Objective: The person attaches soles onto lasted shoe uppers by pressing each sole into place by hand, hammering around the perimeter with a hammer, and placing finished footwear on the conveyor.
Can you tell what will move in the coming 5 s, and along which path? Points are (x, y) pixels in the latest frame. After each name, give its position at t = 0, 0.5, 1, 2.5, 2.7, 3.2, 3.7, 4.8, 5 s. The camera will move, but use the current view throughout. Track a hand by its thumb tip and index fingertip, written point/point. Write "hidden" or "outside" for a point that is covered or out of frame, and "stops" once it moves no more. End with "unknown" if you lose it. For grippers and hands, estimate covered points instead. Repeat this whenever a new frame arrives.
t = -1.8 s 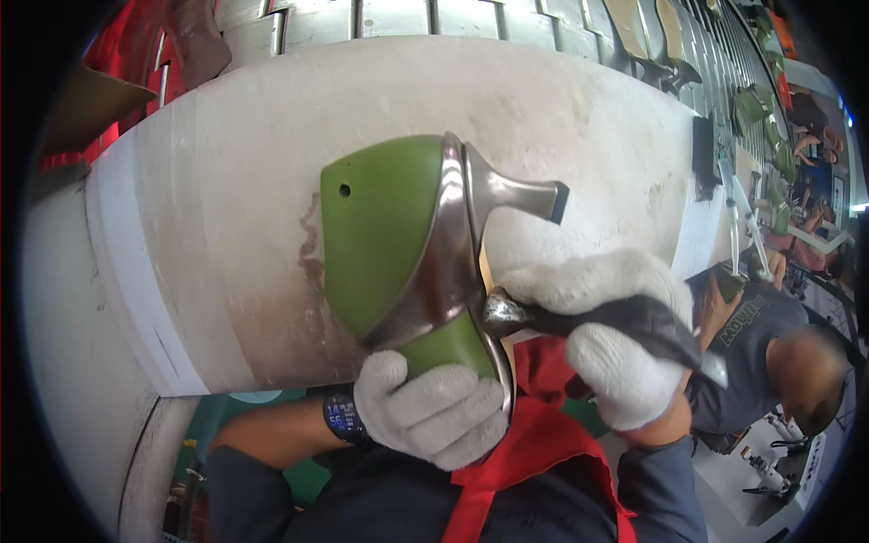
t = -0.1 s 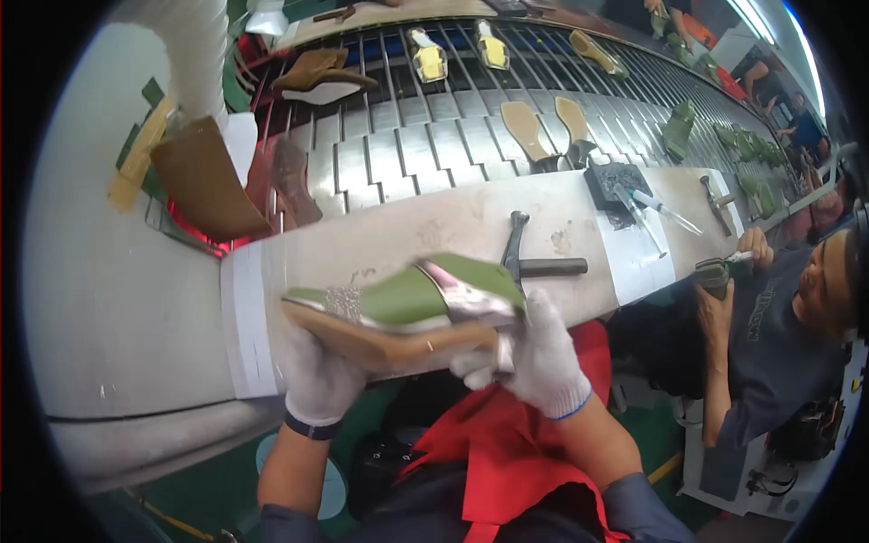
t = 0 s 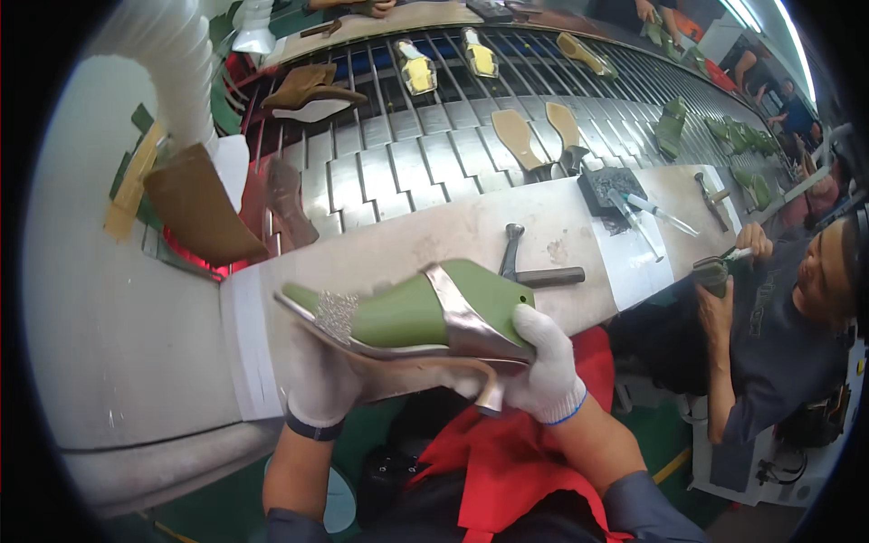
green-lasted metallic heeled sandal: (414, 323) (381, 162) stops
green-lasted upper with glitter strap: (479, 56) (479, 56) (479, 56) (436, 292) (342, 274) (346, 274) (318, 244) (378, 250) (361, 246)
tan sole with heel: (565, 129) (565, 129) (566, 116) (486, 220) (526, 103) (430, 113) (430, 113) hidden hidden
tan sole with heel: (516, 140) (516, 140) (516, 140) (516, 140) (516, 140) (514, 132) (490, 138) (446, 255) (443, 258)
left hand: (288, 308)/(331, 269) (493, 259)/(492, 230) (501, 279)/(498, 241) (426, 257)/(407, 207) (371, 278)/(337, 230) (358, 271)/(324, 227) (312, 249)/(287, 215) (276, 231)/(289, 210) (285, 231)/(291, 207)
right hand: (515, 285)/(461, 281) (420, 145)/(431, 144) (583, 130)/(589, 125) (470, 205)/(461, 219) (505, 104)/(515, 127) (539, 165)/(549, 154) (516, 156)/(496, 153) (448, 275)/(450, 282) (450, 280)/(449, 277)

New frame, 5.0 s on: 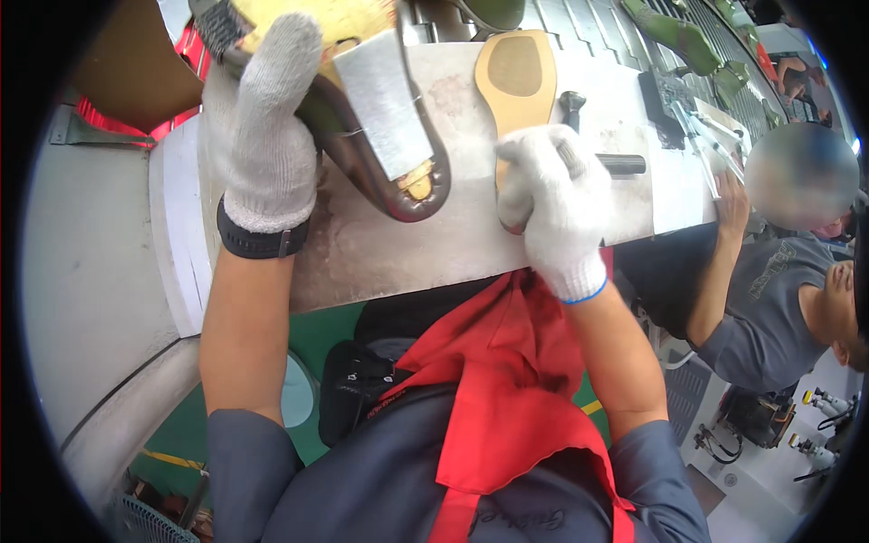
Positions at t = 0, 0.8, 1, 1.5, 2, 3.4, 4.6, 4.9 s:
green-lasted upper with glitter strap: (356, 95) (318, 74) (320, 73) (348, 80) (392, 112) (444, 174) (478, 178) (488, 191)
tan sole with heel: (516, 115) (483, 186) (484, 196) (489, 218) (548, 251) (567, 325) (648, 276) (652, 279)
left hand: (275, 33)/(290, 9) (234, 21)/outside (248, 12)/outside (321, 33)/outside (380, 55)/outside (628, 463)/(666, 192) (618, 80)/(661, 65) (663, 199)/(702, 121)
right hand: (517, 147)/(510, 142) (519, 266)/(496, 257) (511, 282)/(480, 283) (469, 301)/(444, 300) (534, 295)/(513, 276) (571, 364)/(514, 352) (669, 284)/(571, 235) (661, 295)/(568, 241)

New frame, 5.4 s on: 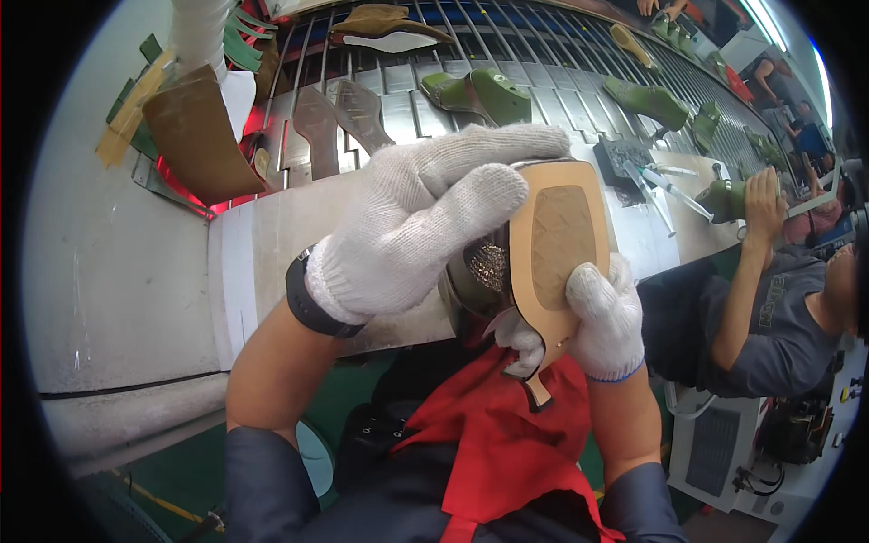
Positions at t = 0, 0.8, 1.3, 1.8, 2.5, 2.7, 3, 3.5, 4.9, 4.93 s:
green-lasted upper with glitter strap: (485, 265) (448, 290) (393, 313) (380, 305) (440, 244) (429, 285) (376, 289) (394, 240) (411, 292) (412, 295)
tan sole with heel: (557, 269) (458, 367) (377, 388) (360, 363) (429, 272) (407, 299) (415, 329) (418, 310) (441, 297) (443, 298)
left hand: (514, 168)/(546, 141) (382, 315)/(409, 269) (336, 308)/(312, 279) (339, 299)/(290, 272) (328, 197)/(359, 178) (370, 182)/(384, 177) (368, 193)/(385, 201) (328, 168)/(429, 208) (425, 163)/(441, 172) (427, 164)/(445, 173)
right hand: (575, 260)/(518, 263) (473, 388)/(463, 391) (390, 424)/(401, 392) (391, 387)/(416, 379) (522, 300)/(515, 267) (460, 320)/(471, 272) (383, 264)/(371, 208) (448, 309)/(418, 251) (445, 240)/(428, 201) (449, 236)/(431, 199)

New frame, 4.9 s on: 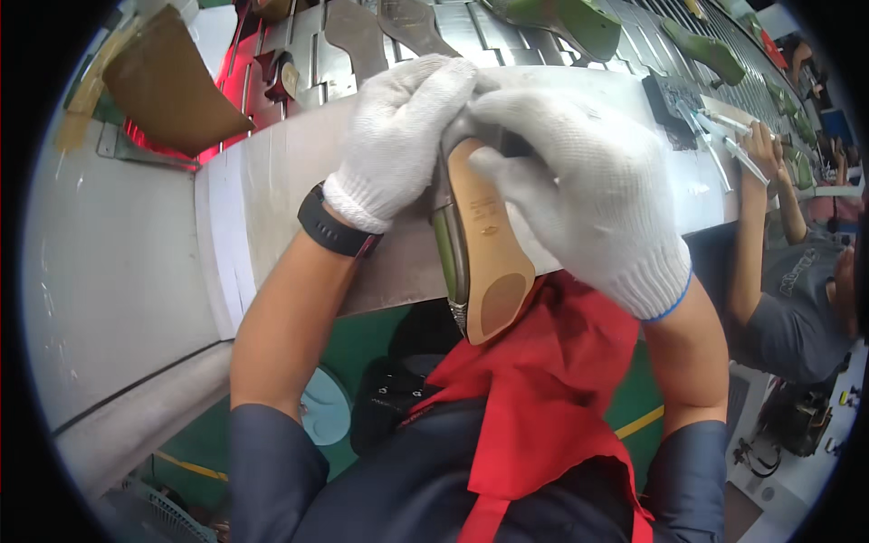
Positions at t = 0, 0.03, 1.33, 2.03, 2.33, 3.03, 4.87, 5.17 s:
green-lasted upper with glitter strap: (449, 231) (451, 235) (475, 244) (439, 219) (431, 182) (429, 189) (467, 169) (479, 165)
tan sole with heel: (489, 238) (490, 238) (511, 232) (469, 210) (453, 227) (448, 236) (476, 215) (479, 215)
left hand: (467, 71)/(485, 84) (469, 72)/(489, 85) (505, 89)/(506, 91) (410, 177)/(377, 105) (406, 280)/(376, 253) (428, 239)/(413, 209) (435, 225)/(434, 129) (443, 226)/(447, 128)
right hand: (496, 165)/(477, 113) (500, 161)/(480, 112) (487, 180)/(494, 138) (478, 256)/(474, 172) (489, 179)/(489, 118) (464, 227)/(451, 189) (502, 194)/(486, 99) (498, 204)/(481, 99)

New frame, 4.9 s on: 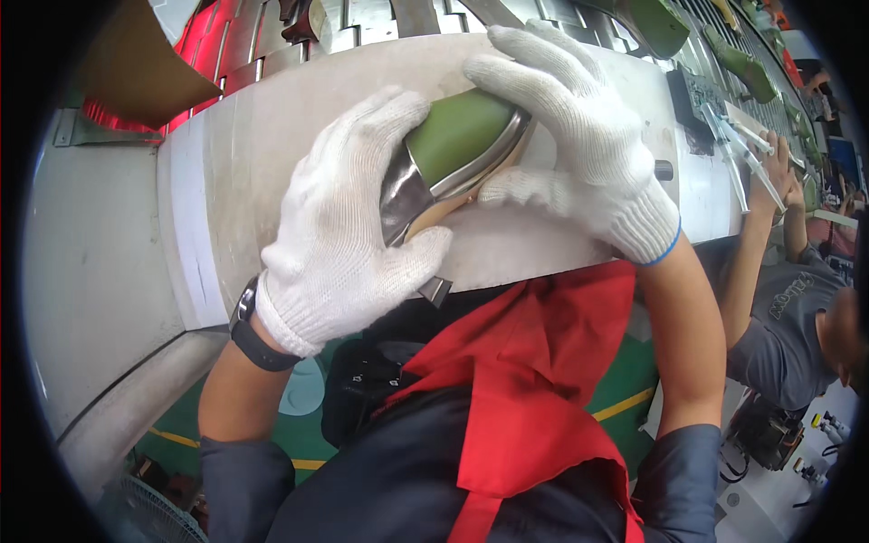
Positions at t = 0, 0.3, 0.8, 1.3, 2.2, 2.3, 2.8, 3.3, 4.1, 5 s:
cobbler's hammer: (661, 170) (648, 176) (624, 187) (677, 194) (663, 56) (660, 59) (559, 295) (509, 324) (494, 330) (646, 221)
green-lasted upper with glitter strap: (448, 147) (463, 143) (463, 157) (482, 151) (493, 162) (490, 166) (501, 154) (440, 166) (425, 171) (391, 170)
tan sole with heel: (455, 204) (457, 205) (493, 201) (514, 169) (523, 149) (521, 152) (523, 149) (448, 234) (460, 215) (438, 188)
left hand: (405, 211)/(411, 96) (415, 213)/(426, 96) (436, 220)/(442, 93) (488, 201)/(509, 60) (474, 204)/(516, 63) (471, 204)/(513, 65) (474, 198)/(506, 66) (457, 170)/(470, 90) (448, 160)/(463, 87) (512, 82)/(446, 17)
right hand: (489, 179)/(480, 63) (483, 191)/(474, 63) (599, 142)/(606, 83) (603, 174)/(599, 125) (604, 62)/(578, 41) (600, 63)/(574, 40) (497, 263)/(515, 219) (454, 289)/(465, 247) (435, 305)/(440, 257) (605, 184)/(591, 169)

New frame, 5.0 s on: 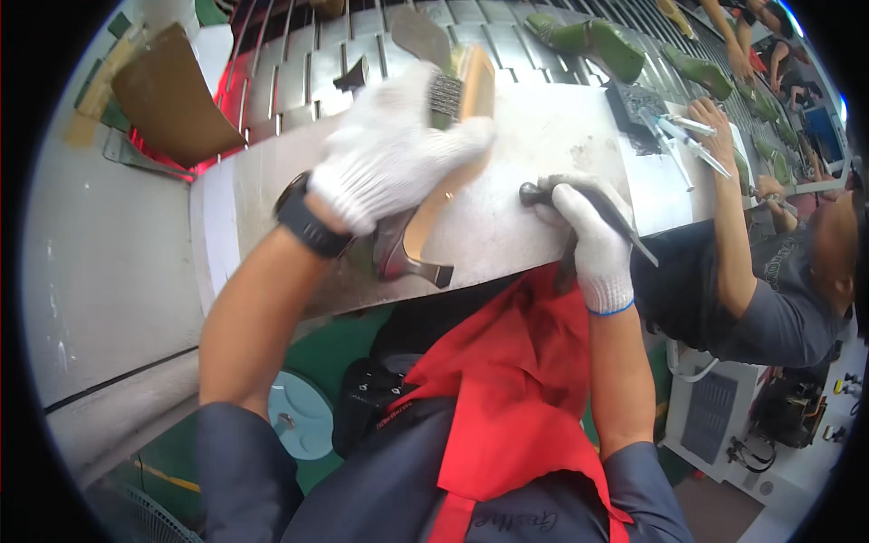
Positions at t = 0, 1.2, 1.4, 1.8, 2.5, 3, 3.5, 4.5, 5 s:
cobbler's hammer: (591, 206) (603, 327) (542, 310) (597, 261) (543, 276) (535, 343) (549, 363) (522, 193) (479, 140)
green-lasted upper with glitter strap: (405, 190) (383, 237) (382, 218) (380, 218) (382, 230) (387, 225) (382, 212) (388, 224) (374, 226)
tan sole with heel: (437, 201) (461, 297) (438, 244) (434, 241) (431, 235) (440, 231) (435, 224) (436, 232) (434, 242)
left hand: (477, 124)/(433, 85) (519, 322)/(488, 253) (463, 287)/(427, 233) (454, 295)/(419, 247) (437, 283)/(429, 298) (445, 300)/(444, 272) (441, 283)/(439, 250) (446, 280)/(439, 283) (444, 286)/(439, 283)
right hand: (560, 190)/(549, 181) (544, 343)/(535, 282) (504, 307)/(492, 282) (582, 268)/(557, 224) (508, 307)/(497, 266) (493, 364)/(478, 330) (505, 393)/(495, 344) (481, 224)/(476, 206) (416, 164)/(405, 172)

